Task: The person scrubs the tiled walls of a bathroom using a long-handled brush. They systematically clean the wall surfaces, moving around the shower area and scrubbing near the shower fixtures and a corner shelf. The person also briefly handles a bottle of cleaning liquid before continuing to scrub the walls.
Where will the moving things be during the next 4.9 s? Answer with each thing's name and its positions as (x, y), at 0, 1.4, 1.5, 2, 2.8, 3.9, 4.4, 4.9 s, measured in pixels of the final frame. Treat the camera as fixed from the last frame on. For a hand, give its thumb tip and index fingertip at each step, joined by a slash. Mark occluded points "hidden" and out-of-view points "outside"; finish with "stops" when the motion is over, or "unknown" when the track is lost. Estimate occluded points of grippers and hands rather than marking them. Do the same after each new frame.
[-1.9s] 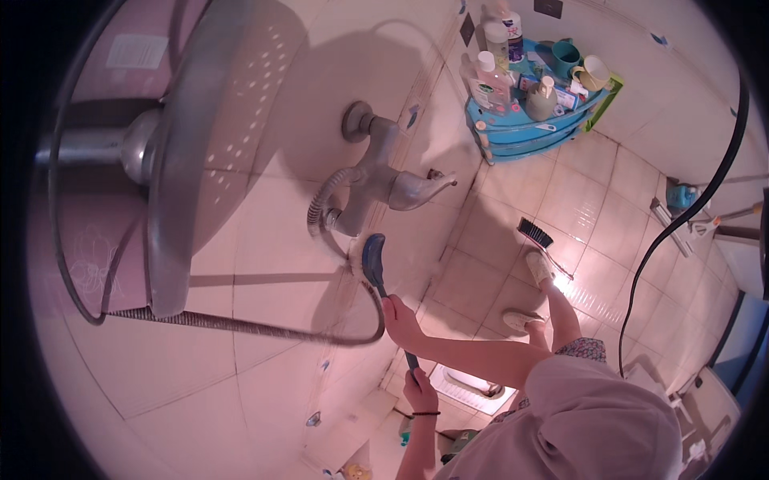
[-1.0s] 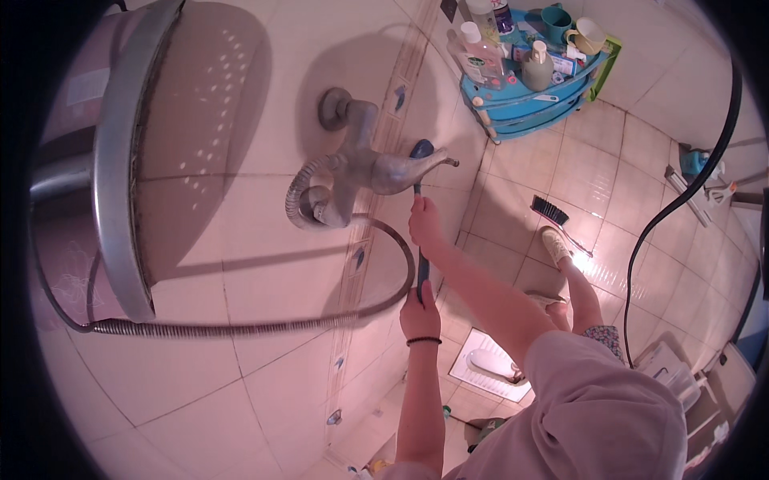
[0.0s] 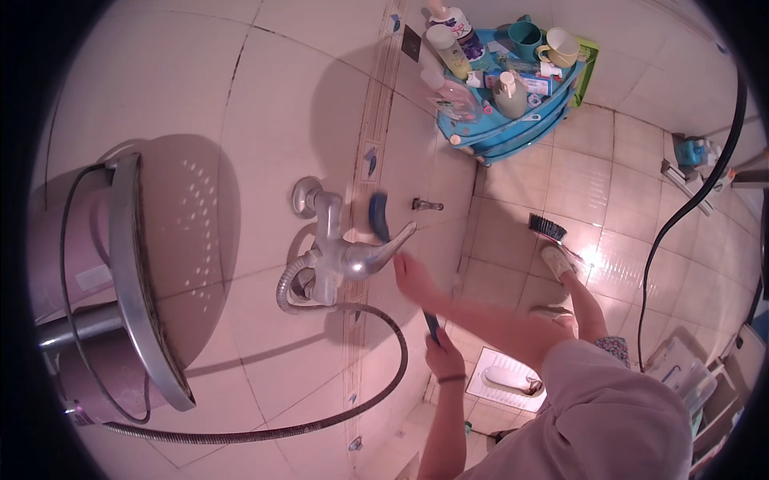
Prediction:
blue long-handled scrub brush: (394, 248) (314, 168) (324, 158) (313, 161) (376, 176) (447, 292) (424, 437) (435, 469)
left hand: (439, 329)/(440, 336) (334, 331)/(318, 312) (333, 317)/(317, 300) (319, 318)/(311, 299) (423, 343)/(402, 319) (488, 389)/(471, 377) (501, 460)/(491, 452) outside
right hand: (395, 256)/(397, 263) (319, 186)/(313, 210) (326, 177)/(318, 199) (313, 169)/(307, 190) (379, 181)/(380, 216) (448, 272)/(453, 310) (418, 441)/(437, 450) (435, 468)/(449, 471)

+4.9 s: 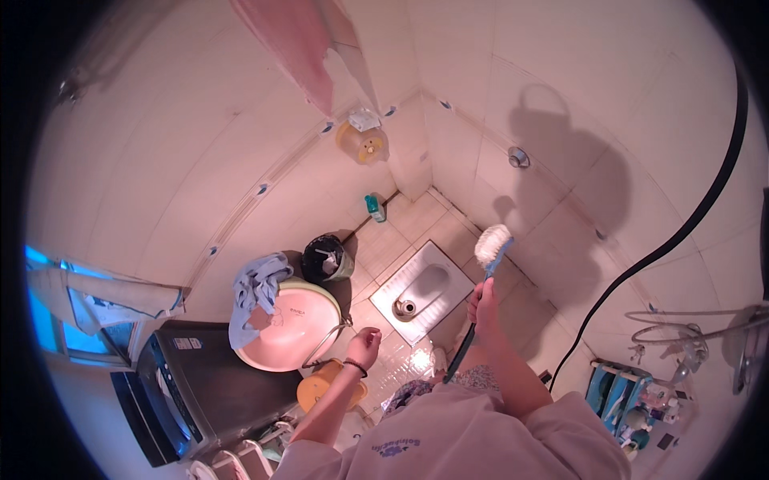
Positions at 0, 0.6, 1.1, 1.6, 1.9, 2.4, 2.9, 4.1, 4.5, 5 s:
blue long-handled scrub brush: (489, 277) (433, 249) (380, 239) (373, 234) (371, 235) (377, 245) (436, 250) (665, 142) (631, 121) (640, 136)
left hand: (379, 334)/(377, 333) (355, 262)/(353, 264) (361, 203)/(357, 206) (367, 203)/(362, 204) (367, 205)/(362, 206) (361, 200)/(359, 205) (396, 267)/(398, 281) (634, 230)/(635, 246) (634, 244)/(628, 250) (624, 231)/(622, 240)
right hand: (492, 279)/(479, 293) (434, 247)/(432, 253) (381, 238)/(379, 243) (374, 234)/(373, 237) (371, 236)/(370, 238) (379, 244)/(375, 246) (438, 251)/(434, 246) (672, 144)/(672, 142) (640, 130)/(637, 125) (651, 142)/(653, 136)

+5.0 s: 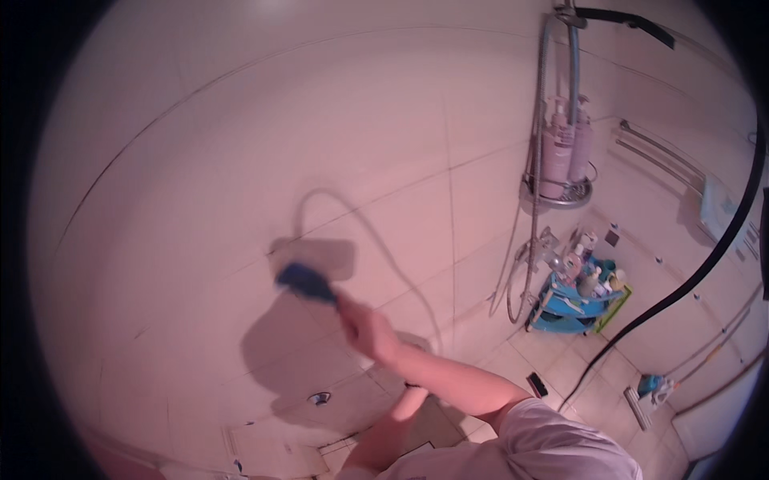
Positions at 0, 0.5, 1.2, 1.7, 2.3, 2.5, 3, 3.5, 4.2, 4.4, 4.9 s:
blue long-handled scrub brush: (338, 302) (413, 280) (463, 279) (453, 286) (453, 245) (446, 256) (462, 216) (496, 201) (461, 291) (487, 264) (513, 239)
left hand: (416, 343)/(423, 341) (438, 337)/(444, 337) (467, 348)/(472, 343) (477, 342)/(474, 336) (456, 309)/(473, 311) (447, 326)/(459, 332) (467, 287)/(466, 284) (482, 282)/(478, 289) (467, 348)/(472, 357) (491, 332)/(485, 332) (501, 294)/(513, 312)
right hand: (345, 312)/(340, 302) (417, 281)/(419, 265) (479, 268)/(480, 255) (468, 281)/(469, 265) (461, 239)/(462, 225) (451, 255)/(453, 242) (467, 210)/(470, 196) (495, 201)/(491, 197) (466, 287)/(466, 277) (487, 264)/(487, 256) (514, 238)/(519, 231)

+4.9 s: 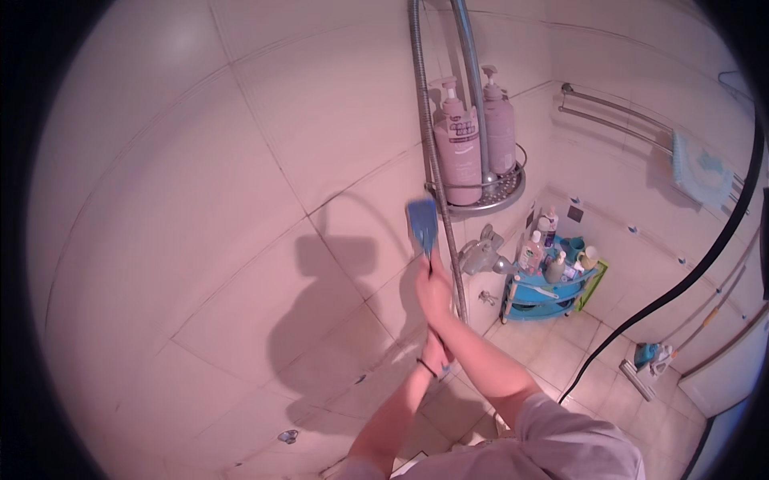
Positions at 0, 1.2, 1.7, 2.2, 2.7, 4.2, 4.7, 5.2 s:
blue long-handled scrub brush: (429, 258) (434, 268) (428, 274) (433, 317) (502, 265) (533, 208) (533, 185) (538, 196)
left hand: (430, 318)/(447, 335) (450, 326)/(459, 337) (441, 327)/(447, 331) (421, 365)/(437, 374) (476, 352)/(468, 346) (517, 296)/(518, 293) (557, 260)/(561, 266) (583, 267)/(574, 266)
right hand: (425, 260)/(432, 248) (430, 267)/(437, 255) (425, 268)/(433, 255) (431, 310)/(429, 306) (508, 259)/(498, 268) (533, 203)/(527, 214) (521, 186)/(520, 200) (527, 198)/(529, 208)

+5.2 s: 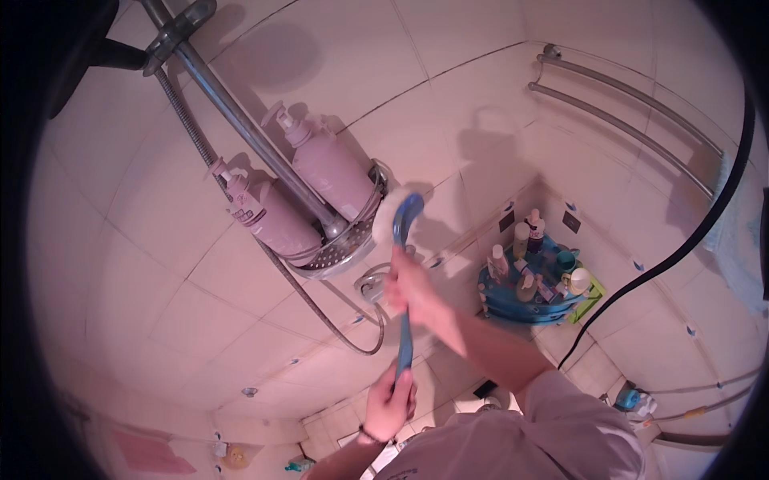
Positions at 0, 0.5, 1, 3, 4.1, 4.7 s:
blue long-handled scrub brush: (400, 254) (414, 226) (413, 240) (334, 299) (392, 294) (409, 332)
left hand: (409, 372)/(415, 359) (475, 335)/(470, 321) (404, 361)/(405, 343) (323, 355)/(331, 353) (360, 367)/(361, 355) (395, 397)/(403, 398)
right hand: (395, 251)/(392, 265) (411, 218)/(417, 240) (410, 235)/(407, 254) (320, 300)/(325, 306) (379, 291)/(377, 296) (410, 329)/(402, 335)

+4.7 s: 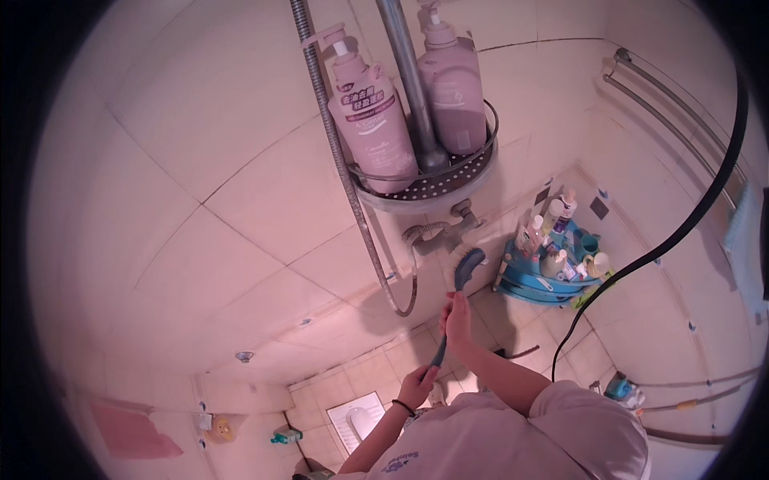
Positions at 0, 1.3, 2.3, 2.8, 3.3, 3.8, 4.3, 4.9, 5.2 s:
blue long-handled scrub brush: (457, 294) (413, 278) (468, 296) (510, 288) (459, 246) (485, 231) (457, 235) (447, 258) (478, 243)
left hand: (436, 367)/(441, 369) (381, 335)/(394, 352) (388, 328)/(394, 327) (398, 307)/(399, 313) (448, 298)/(460, 307) (469, 289)/(468, 293) (415, 264)/(431, 270) (430, 302)/(438, 291) (449, 273)/(455, 278)
right hand: (461, 291)/(450, 297) (420, 266)/(415, 273) (476, 285)/(466, 296) (514, 277)/(506, 286) (465, 231)/(462, 242) (481, 226)/(477, 235) (472, 204)/(465, 214) (448, 226)/(452, 230) (482, 219)/(483, 222)

